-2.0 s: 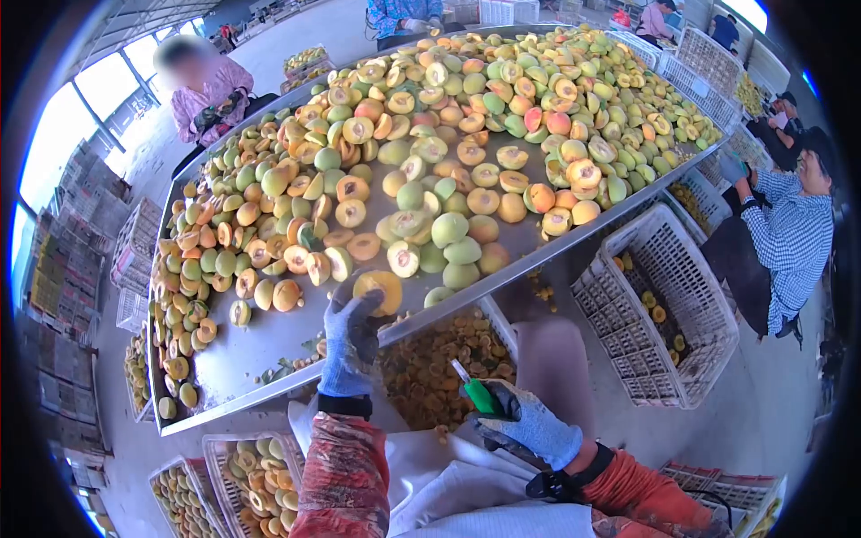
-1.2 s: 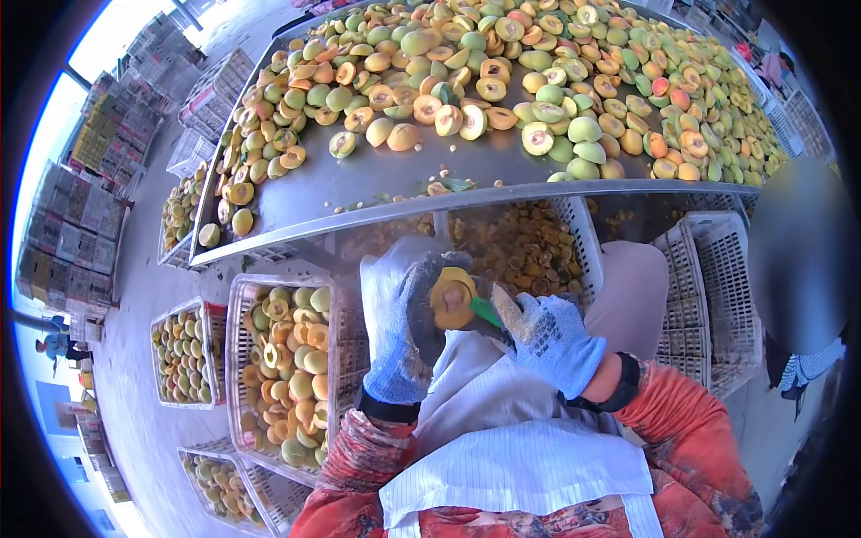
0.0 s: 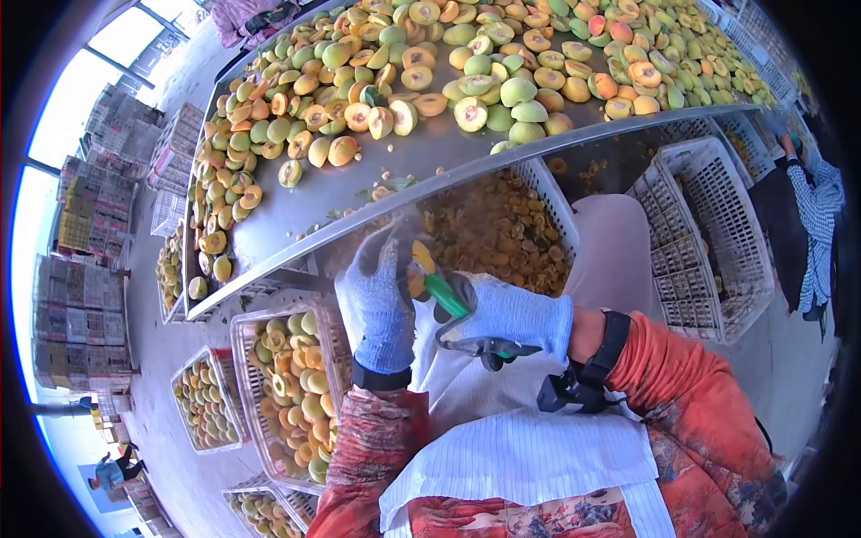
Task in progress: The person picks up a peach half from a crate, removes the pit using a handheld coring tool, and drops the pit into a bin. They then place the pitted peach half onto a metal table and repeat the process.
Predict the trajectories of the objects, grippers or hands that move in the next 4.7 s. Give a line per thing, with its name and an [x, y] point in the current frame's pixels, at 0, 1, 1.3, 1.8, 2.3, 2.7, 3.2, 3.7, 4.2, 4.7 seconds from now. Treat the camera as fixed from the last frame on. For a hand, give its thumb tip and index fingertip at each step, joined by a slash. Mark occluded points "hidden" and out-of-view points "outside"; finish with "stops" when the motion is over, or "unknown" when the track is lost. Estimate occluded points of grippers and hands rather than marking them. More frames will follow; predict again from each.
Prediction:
green-handled coring tool: [445, 295] [460, 269] [466, 279] [479, 257] [494, 245] [479, 224] [420, 253] [394, 285] [386, 310] [339, 316]
yellow peach half: [420, 266] [444, 239] [449, 256] [459, 224] [407, 211] [388, 238] [382, 270] [360, 281] [348, 299] [281, 351]
left hand: [397, 238]/[401, 227] [422, 212]/[428, 207] [452, 224]/[456, 225] [453, 199]/[461, 195] [380, 190]/[400, 182] [355, 228]/[374, 204] [407, 279]/[377, 253] [336, 269]/[344, 243] [362, 287]/[335, 274] [260, 350]/[263, 335]
right hand: [444, 340]/[445, 313] [470, 301]/[477, 264] [470, 315]/[473, 292] [480, 296]/[478, 277] [481, 264]/[486, 238] [471, 247]/[478, 238] [420, 278]/[416, 240] [414, 299]/[398, 263] [400, 322]/[382, 294] [344, 344]/[341, 318]

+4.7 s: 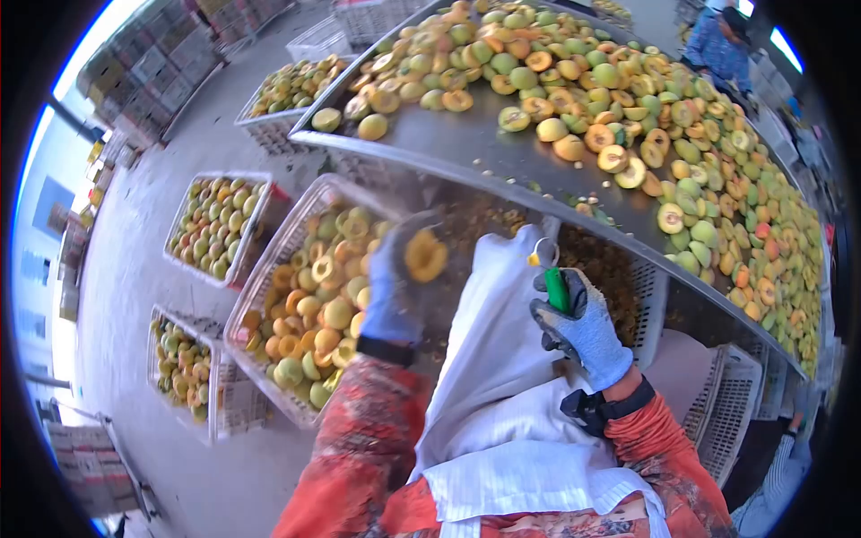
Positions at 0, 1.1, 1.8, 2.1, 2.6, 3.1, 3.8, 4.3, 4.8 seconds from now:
green-handled coring tool: [554, 285] [657, 310] [640, 304] [642, 318] [646, 324] [639, 297] [636, 328] [646, 325] [640, 308]
orange peach half: [570, 148] [562, 166] [614, 282] [630, 295] [639, 302] [641, 273] [631, 296] [454, 235] hidden
left hand: [406, 236]/[417, 226] [569, 158]/[567, 146] [624, 259]/[615, 260] [643, 266]/[641, 270] [655, 273]/[652, 277] [648, 262]/[643, 240] [645, 271]/[636, 276] [463, 212]/[459, 213] [632, 174]/[657, 153]
right hand: [540, 310]/[549, 286] [651, 325]/[665, 300] [632, 327]/[654, 296] [634, 339]/[650, 310] [640, 346]/[651, 319] [635, 313]/[638, 303] [628, 351]/[627, 330] [645, 338]/[647, 327] [635, 320]/[643, 314]

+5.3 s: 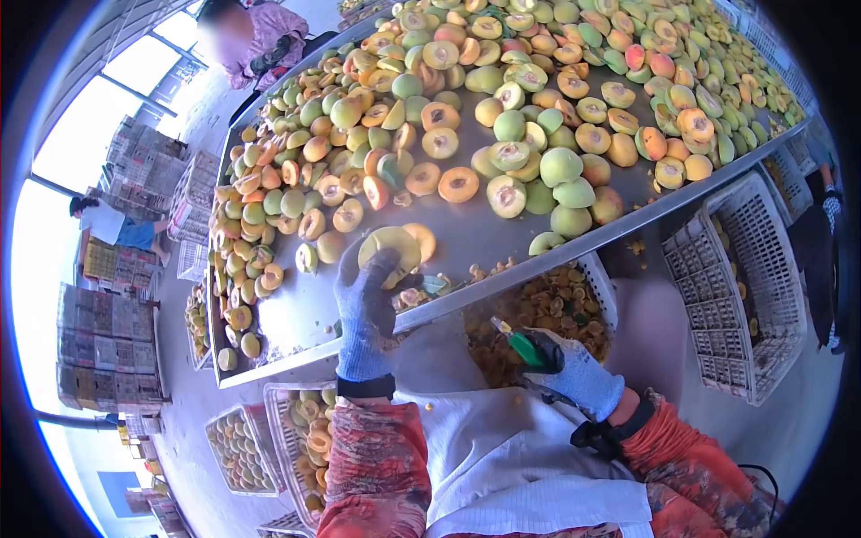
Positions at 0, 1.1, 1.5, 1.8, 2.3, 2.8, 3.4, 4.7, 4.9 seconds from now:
green-handled coring tool: [523, 347] [458, 437] [442, 400] [433, 426] [433, 450] [497, 422] [534, 358] [468, 451] [468, 445]
pale green peach half: [390, 253] [421, 431] [409, 393] [399, 408] [405, 422] [386, 388] hidden hidden hidden
orange peach half: [418, 243] [421, 226] [421, 226] [421, 226] [421, 226] [421, 226] [421, 226] [432, 460] [431, 442]
left hand: [385, 259]/[384, 238] [395, 426]/[398, 398] [381, 397]/[381, 369] [365, 400]/[371, 376] [374, 401]/[388, 381] [342, 380]/[367, 355] [382, 246]/[366, 238] [409, 438]/[418, 415] [407, 427]/[409, 400]
right hand: [520, 376]/[520, 336] [463, 466]/[457, 426] [463, 421]/[459, 385] [444, 449]/[448, 413] [438, 482]/[439, 450] [494, 465]/[485, 433] [533, 382]/[547, 362] [483, 475]/[480, 433] [479, 463]/[478, 423]

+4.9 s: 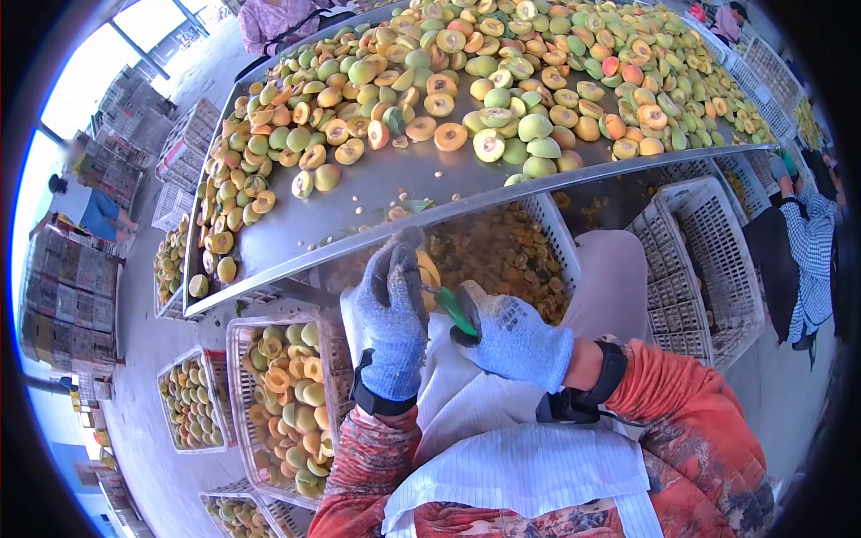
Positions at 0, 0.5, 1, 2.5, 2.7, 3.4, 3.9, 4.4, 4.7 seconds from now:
green-handled coring tool: [453, 309] [467, 300] [479, 265] [478, 316] [465, 323] [509, 273] [514, 260] [450, 235] [440, 276]
orange peach half: [426, 276] [445, 263] [444, 253] [450, 288] [449, 286] hidden hidden hidden hidden
orange peach half: [451, 136] [451, 136] [451, 136] [451, 136] [451, 136] [451, 136] [463, 135] [407, 224] [408, 258]
left hand: [408, 255]/[408, 242] [424, 250]/[421, 227] [411, 239]/[434, 214] [450, 258]/[454, 251] [448, 261]/[446, 260] [281, 335]/[276, 328] [461, 144]/[441, 126] [383, 203]/[407, 198] [391, 236]/[403, 229]
right hand: [463, 330]/[463, 287] [480, 323]/[477, 291] [506, 284]/[497, 244] [475, 348]/[478, 320] [460, 352]/[464, 329] [506, 290]/[519, 272] [515, 276]/[525, 263] [473, 258]/[470, 222] [463, 303]/[457, 262]

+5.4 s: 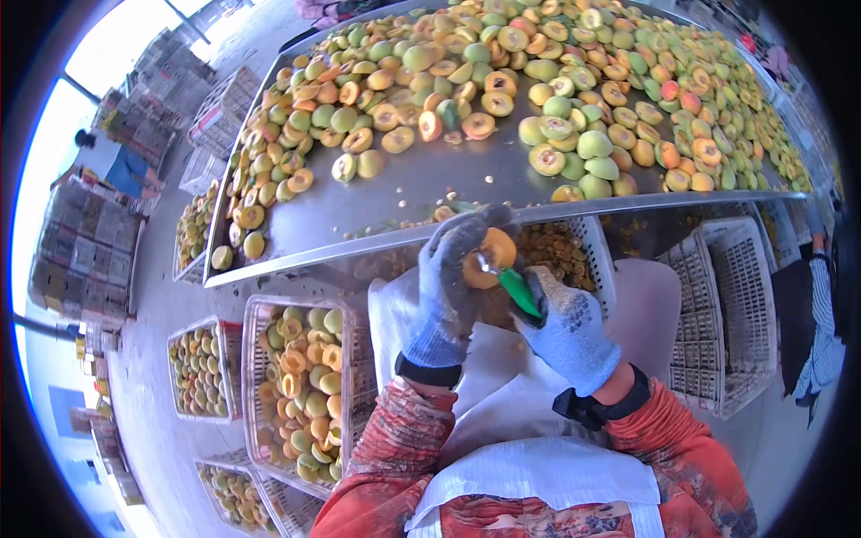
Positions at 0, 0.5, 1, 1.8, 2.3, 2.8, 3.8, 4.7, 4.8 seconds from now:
green-handled coring tool: [517, 289] [486, 323] [502, 297] [515, 287] [505, 286] [628, 146] [619, 181] [526, 258] [539, 264]
orange peach half: [488, 257] [478, 283] [468, 270] [271, 358] hidden hidden hidden hidden hidden
yellow-orange peach half: hidden hidden hidden hidden hidden hidden [455, 172] [496, 292] [489, 297]
yellow peach half: hidden hidden [398, 140] [398, 140] [398, 140] [398, 140] [458, 212] [459, 197] [459, 197]
left hand: [475, 233]/[486, 215] [460, 255]/[465, 252] [436, 244]/[449, 238] [288, 378]/[273, 366] [280, 378]/[265, 370] [313, 171]/[300, 156] [447, 168]/[420, 154] [493, 288]/[506, 259] [488, 293]/[502, 271]
right hand: [514, 312]/[522, 284] [479, 358]/[476, 341] [499, 337]/[491, 336] [511, 306]/[515, 300] [495, 300]/[498, 294] [620, 164]/[628, 142] [604, 193]/[614, 165] [512, 280]/[524, 250] [522, 292]/[535, 259]

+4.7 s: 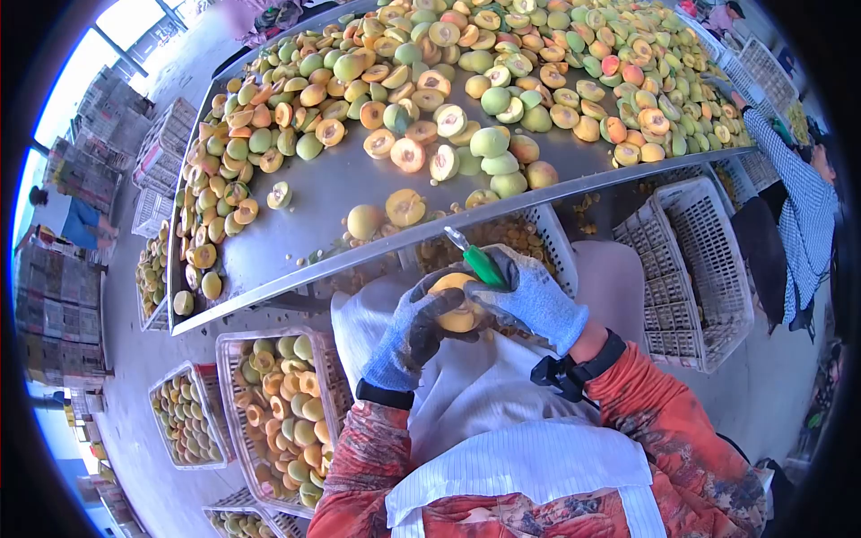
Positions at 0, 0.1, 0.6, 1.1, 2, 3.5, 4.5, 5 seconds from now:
green-handled coring tool: [480, 264] [495, 268] [482, 315] [470, 340] [461, 330] [482, 309] [447, 309] [486, 276]
yellow-orange peach half: [456, 301] [450, 306] [451, 315] [448, 313] [440, 306] [467, 272] [421, 266] hidden
left hand: [452, 299]/[461, 265] [448, 303]/[459, 278] [432, 301]/[442, 279] [432, 294]/[430, 274] [412, 290]/[422, 273] [451, 242]/[461, 231] [387, 254]/[394, 236] [240, 364]/[241, 361]
right hand: [470, 288]/[478, 255] [482, 299]/[490, 263] [504, 331]/[495, 295] [470, 363]/[476, 329] [466, 356]/[464, 330] [482, 345]/[476, 335] [448, 325]/[437, 298] [476, 290]/[478, 277]

